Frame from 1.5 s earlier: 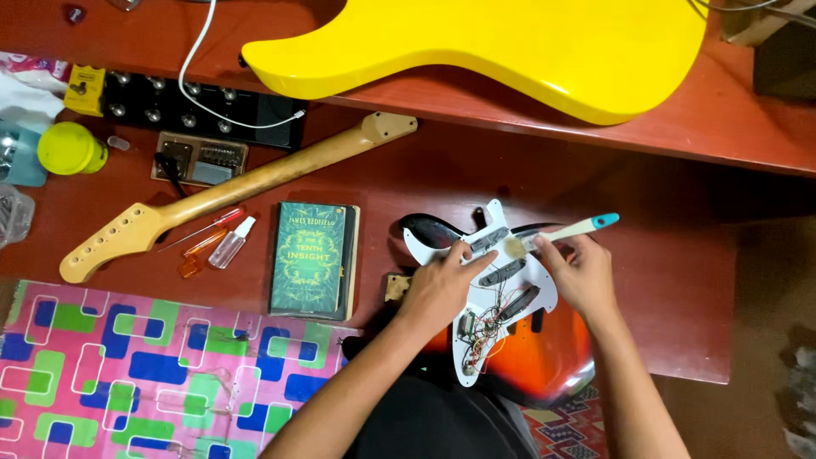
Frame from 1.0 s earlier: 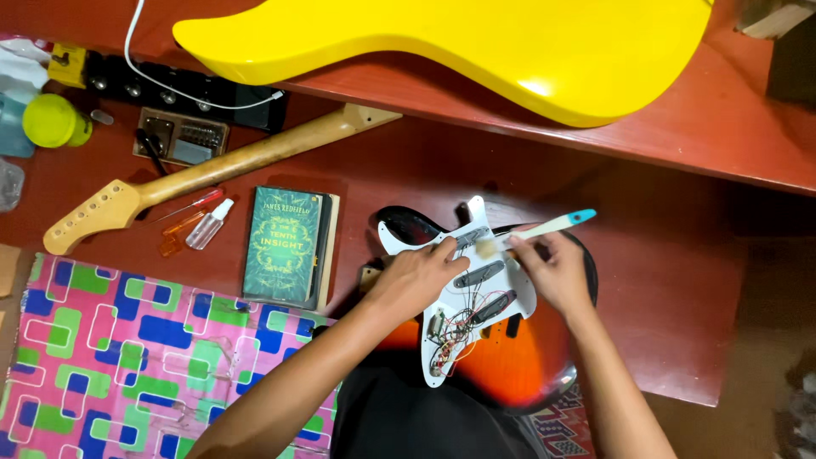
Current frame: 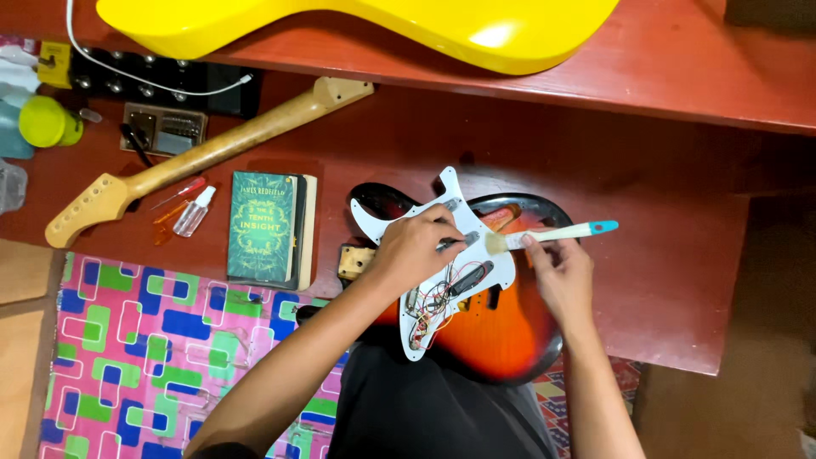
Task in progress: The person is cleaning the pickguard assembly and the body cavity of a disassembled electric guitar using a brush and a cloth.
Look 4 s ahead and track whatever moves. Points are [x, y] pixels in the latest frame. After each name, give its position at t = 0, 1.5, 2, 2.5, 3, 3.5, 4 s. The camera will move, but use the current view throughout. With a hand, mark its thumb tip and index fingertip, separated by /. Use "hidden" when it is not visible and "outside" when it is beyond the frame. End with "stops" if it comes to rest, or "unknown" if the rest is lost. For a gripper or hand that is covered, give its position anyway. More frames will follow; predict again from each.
small white brush with teal tip: [553, 235] [479, 356] [440, 385] [396, 393] [373, 332] [374, 277] [382, 214]
white pickguard with pickups and wiring: [444, 258] [440, 254] [436, 258] [425, 259] [441, 250] [435, 247] [419, 253]
left hand: [458, 246]/[459, 242] [421, 331]/[421, 330] [429, 315]/[421, 325] [359, 306]/[373, 296] [390, 328]/[394, 316] [390, 328]/[394, 315] [370, 326]/[378, 326]
right hand: [529, 241]/[529, 239] [500, 357]/[460, 336] [421, 382]/[422, 364] [376, 382]/[387, 367] [363, 330]/[368, 314] [368, 282]/[365, 275] [367, 223]/[364, 219]

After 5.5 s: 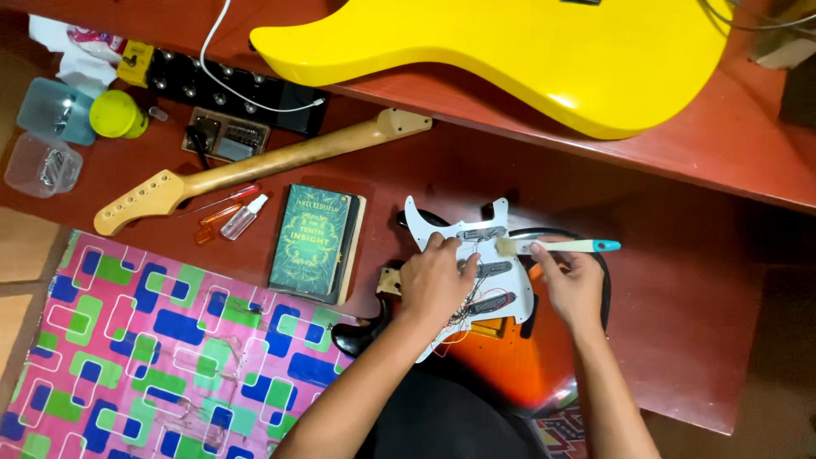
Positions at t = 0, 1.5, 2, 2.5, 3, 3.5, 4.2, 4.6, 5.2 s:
small white brush with teal tip: [558, 246] [557, 197] [467, 198] [433, 208] [401, 196] [401, 191] [422, 257] [431, 276] [606, 347]
small brown cloth: hidden hidden [420, 280] [413, 295] [417, 279] [357, 271] [384, 304] hidden hidden
left hand: [473, 258]/[459, 248] [494, 254]/[480, 239] [425, 270]/[421, 262] [423, 314]/[425, 278] [434, 273]/[430, 266] [365, 260]/[372, 253] [399, 306]/[400, 296] [406, 324]/[412, 306] [405, 323]/[411, 303]
right hand: [535, 253]/[538, 246] [533, 199]/[539, 200] [455, 215]/[452, 207] [423, 226]/[426, 221] [393, 215]/[398, 209] [392, 209]/[394, 208] [413, 271]/[419, 269] [423, 288]/[431, 294] [587, 340]/[590, 328]

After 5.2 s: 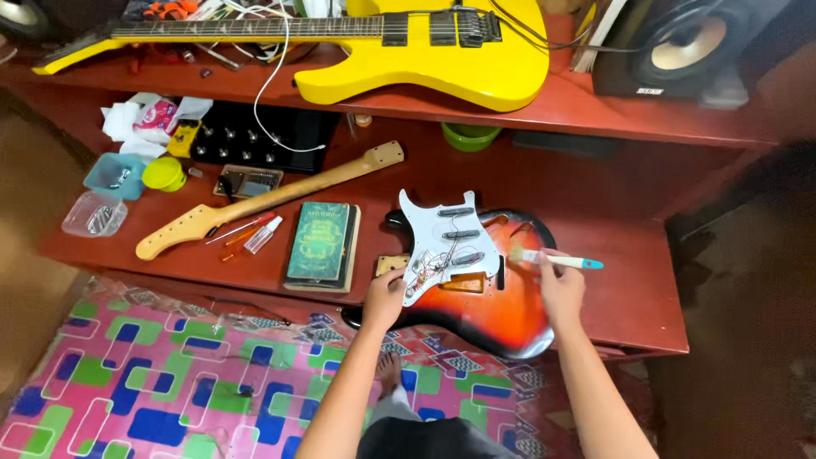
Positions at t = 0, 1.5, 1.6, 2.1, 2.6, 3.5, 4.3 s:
small white brush with teal tip: [556, 260] [524, 227] [519, 229] [510, 224] [507, 197] [497, 216] [498, 235]
white pickguard with pickups and wiring: [446, 242] [446, 229] [447, 226] [447, 221] [445, 223] [448, 233] [445, 250]
left hand: [404, 281]/[407, 269] [445, 229]/[450, 230] [448, 227]/[451, 228] [463, 216]/[464, 218] [445, 207]/[432, 217] [453, 213]/[452, 217] [420, 228]/[410, 241]
right hand: [541, 256]/[542, 252] [510, 229]/[507, 226] [504, 232]/[501, 227] [494, 229]/[491, 222] [494, 203]/[494, 201] [480, 217]/[480, 215] [482, 233]/[481, 229]

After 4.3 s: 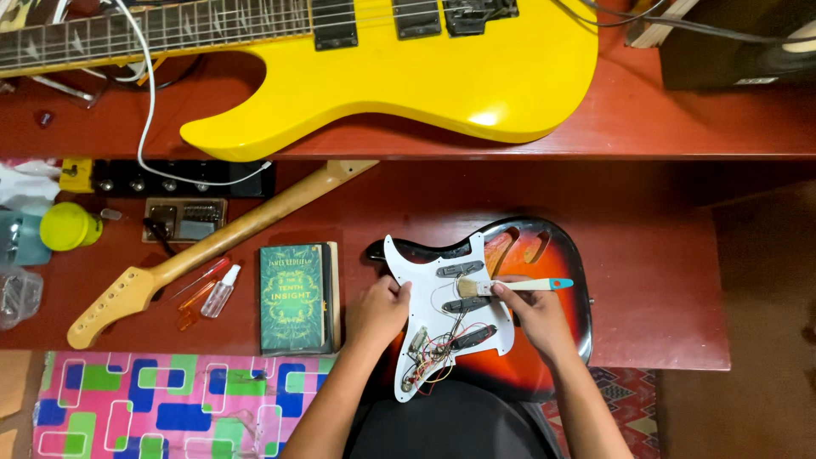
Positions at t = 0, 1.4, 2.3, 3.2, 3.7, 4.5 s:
small white brush with teal tip: [515, 287] [510, 243] [413, 216] [403, 214] [526, 282] [541, 256]
white pickguard with pickups and wiring: [449, 306] [433, 308] [421, 309] [423, 314] [429, 309] [447, 308]
left hand: [414, 287]/[403, 298] [448, 291]/[438, 281] [436, 294]/[429, 285] [440, 299]/[431, 288] [451, 293]/[434, 296] [456, 290]/[449, 299]
right hand: [494, 287]/[492, 275] [487, 247]/[483, 240] [398, 227]/[391, 217] [390, 224]/[385, 214] [508, 286]/[509, 279] [523, 260]/[526, 256]

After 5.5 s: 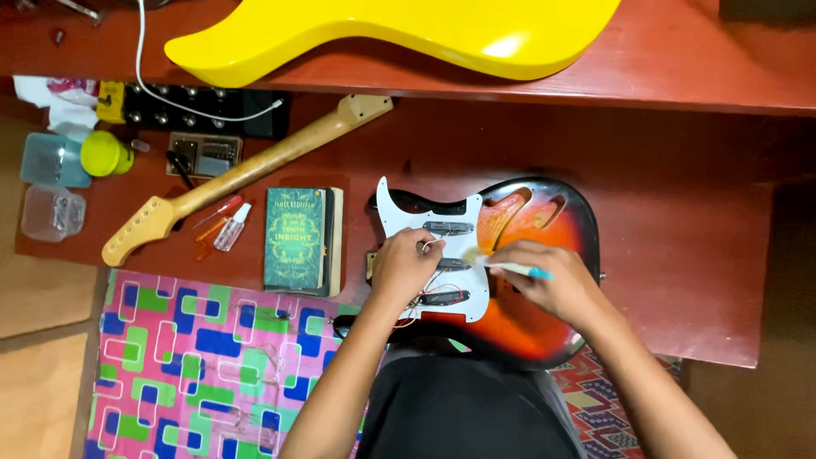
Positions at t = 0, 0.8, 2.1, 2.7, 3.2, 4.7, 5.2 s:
small white brush with teal tip: [507, 266] [516, 212] [519, 324] [457, 358] [456, 347] [499, 304] [476, 307]
white pickguard with pickups and wiring: [431, 261] [425, 263] [418, 269] [401, 267] [409, 260] [424, 236] [416, 235]
left hand: [442, 246]/[437, 253] [437, 248]/[434, 256] [427, 262]/[420, 241] [383, 319]/[380, 277] [356, 311]/[344, 270] [432, 278]/[434, 272] [418, 288]/[426, 275]
right hand: [494, 270]/[483, 267] [497, 213]/[498, 208] [495, 318]/[493, 308] [441, 337]/[452, 332] [438, 331]/[448, 325] [481, 296]/[487, 289] [460, 295]/[468, 290]

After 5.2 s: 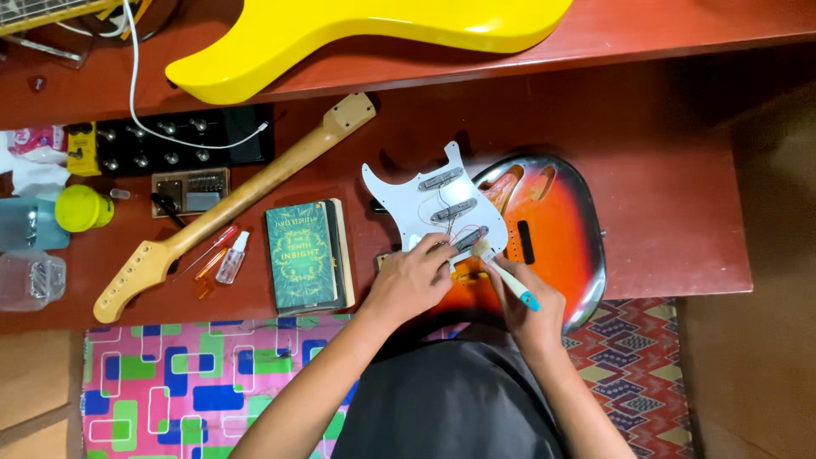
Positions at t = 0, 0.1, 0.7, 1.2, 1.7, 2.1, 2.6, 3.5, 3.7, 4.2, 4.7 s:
small white brush with teal tip: [506, 277] [525, 268] [480, 295] [448, 318] [391, 301] [378, 236] [502, 204] [419, 218] [257, 226] [164, 213] [164, 213]
white pickguard with pickups and wiring: [437, 217] [438, 218] [431, 220] [423, 227] [417, 233] [421, 232] [430, 230] [485, 245] stops
small brown cloth: hidden hidden hidden hidden [364, 310] [386, 308] [373, 302] [323, 315] [228, 309] [216, 269] [273, 285]
left hand: [446, 269]/[451, 256] [415, 298]/[441, 269] [420, 284]/[423, 277] [431, 266]/[429, 263] [384, 311]/[383, 296] [402, 311]/[402, 292] [386, 300]/[390, 281] [334, 320]/[339, 292] [231, 311]/[228, 280] [215, 267]/[214, 243] [213, 266]/[204, 247]
right hand: [488, 268]/[494, 262] [505, 253]/[512, 247] [461, 284]/[465, 277] [436, 305]/[438, 299] [396, 301]/[397, 291] [387, 236]/[390, 228] [490, 205]/[486, 216] [438, 241]/[437, 246] [275, 247]/[286, 229] [218, 272]/[228, 274] [292, 261]/[281, 271]

